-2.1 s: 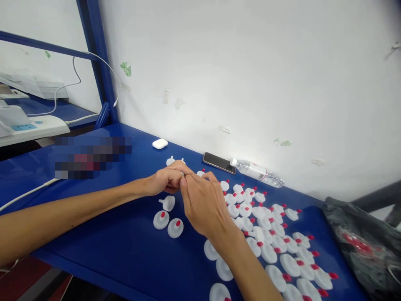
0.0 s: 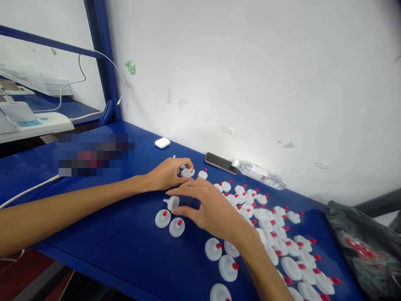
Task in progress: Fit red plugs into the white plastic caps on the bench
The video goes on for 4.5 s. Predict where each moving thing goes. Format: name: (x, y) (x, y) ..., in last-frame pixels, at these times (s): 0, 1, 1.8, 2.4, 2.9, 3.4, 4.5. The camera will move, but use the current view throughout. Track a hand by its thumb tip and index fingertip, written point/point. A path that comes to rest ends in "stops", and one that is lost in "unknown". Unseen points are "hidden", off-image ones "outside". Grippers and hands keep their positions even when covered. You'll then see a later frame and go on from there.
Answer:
white plastic nozzle cap: (173, 202) (188, 190) (187, 191) (185, 191) (185, 187) stops
white plastic nozzle cap: (177, 227) (177, 227) (177, 227) (177, 227) (177, 227) (184, 196) (195, 173)
small red plug: (180, 222) (180, 222) (180, 222) (180, 222) (180, 222) (191, 190) hidden
left hand: (193, 179)/(191, 174) (188, 180)/(190, 173) (193, 176)/(188, 179) (195, 178)/(189, 180) (194, 174)/(189, 178) (188, 160)/(188, 169) (197, 182)/(199, 170)
right hand: (175, 207)/(169, 196) (187, 194)/(186, 188) (187, 197)/(190, 189) (188, 196)/(189, 196) (179, 198)/(185, 201) (185, 194)/(184, 198) (200, 169)/(204, 191)

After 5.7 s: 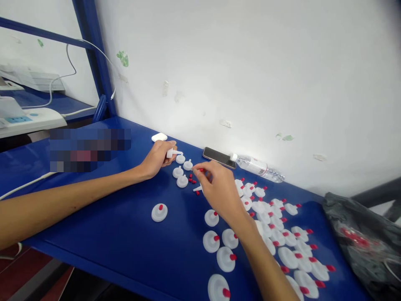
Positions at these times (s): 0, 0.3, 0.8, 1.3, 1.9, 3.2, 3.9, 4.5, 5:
white plastic nozzle cap: (171, 153) (178, 160) (183, 173) (177, 201) stops
white plastic nozzle cap: (159, 212) (159, 212) (159, 212) (159, 212) (159, 212) (184, 170) (186, 170) stops
left hand: (177, 142)/(169, 160) (183, 150)/(175, 167) (188, 156)/(187, 168) (188, 152)/(186, 162) (187, 157)/(184, 166) (188, 159)/(185, 173) (187, 162)/(186, 174) stops
right hand: (197, 170)/(192, 171) (193, 175)/(188, 165) (191, 169)/(187, 172) (181, 193)/(179, 200) (160, 204)/(151, 196) (191, 171)/(185, 173) (187, 178)/(183, 184) (188, 176)/(186, 181) (187, 178)/(187, 181)

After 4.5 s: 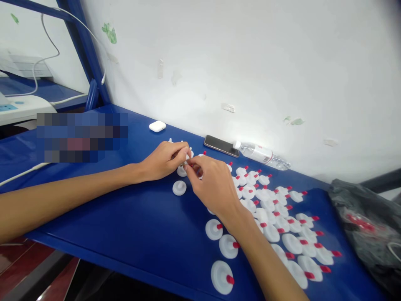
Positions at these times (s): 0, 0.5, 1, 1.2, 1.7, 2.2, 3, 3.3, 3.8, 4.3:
left hand: (187, 150)/(188, 162) (188, 151)/(189, 162) (188, 152)/(189, 164) (190, 152)/(187, 163) (192, 153)/(189, 160) (192, 151)/(178, 158) (184, 141)/(183, 154) (185, 146)/(184, 155) (185, 149)/(180, 160) (185, 148)/(183, 160)
right hand: (188, 165)/(186, 170) (187, 166)/(187, 170) (187, 167)/(188, 174) (186, 166)/(188, 173) (186, 166)/(187, 179) (193, 167)/(190, 177) (185, 155)/(186, 180) (186, 159)/(190, 179) (188, 165)/(190, 177) (186, 162)/(189, 172)

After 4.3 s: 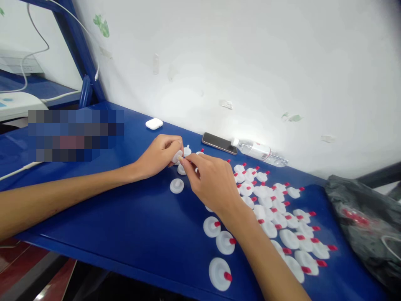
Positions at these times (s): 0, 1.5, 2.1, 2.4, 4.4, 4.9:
white plastic nozzle cap: (177, 156) (179, 165) (177, 160) stops
left hand: (182, 145)/(179, 157) (185, 153)/(171, 162) (183, 149)/(171, 160) (181, 141)/(179, 158) (184, 140)/(176, 161) (186, 142)/(173, 169)
right hand: (183, 159)/(186, 169) (178, 171)/(183, 181) (179, 167)/(184, 179) (179, 163)/(182, 169) (180, 159)/(182, 165) (184, 157)/(193, 176)

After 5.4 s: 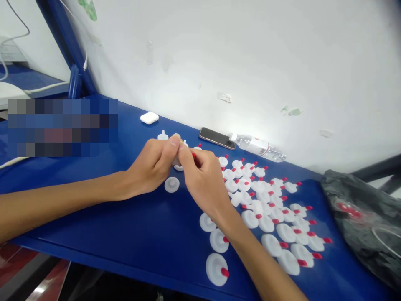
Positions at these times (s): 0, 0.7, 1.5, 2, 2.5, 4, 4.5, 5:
white plastic nozzle cap: (177, 146) (177, 149) (182, 148) (180, 150) (177, 150) (182, 141) (185, 144) (171, 152)
left hand: (180, 136)/(176, 168) (181, 133)/(173, 161) (188, 144)/(180, 163) (188, 132)/(170, 157) (189, 135)/(170, 161) (185, 135)/(183, 147) (190, 142)/(197, 147) (181, 148)/(186, 152)
right hand: (179, 146)/(193, 175) (183, 142)/(186, 171) (188, 142)/(192, 169) (189, 145)/(186, 168) (186, 148)/(187, 167) (210, 166)/(208, 168) (197, 140)/(199, 160) (236, 144)/(236, 152)

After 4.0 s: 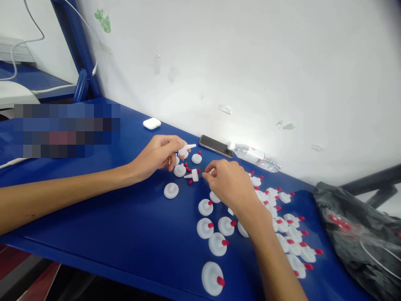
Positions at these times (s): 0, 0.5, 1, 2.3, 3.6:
white plastic nozzle cap: (184, 150) (188, 153) (173, 159) stops
white plastic nozzle cap: hidden hidden (227, 155) (217, 159) (192, 155)
left hand: (188, 143)/(185, 154) (193, 151)/(198, 156) (182, 156)/(187, 159) (186, 156)/(192, 156) (198, 165)/(204, 150)
right hand: (209, 174)/(207, 175) (199, 149)/(200, 168) (235, 154)/(234, 161) (224, 154)/(223, 159) (199, 147)/(208, 167)

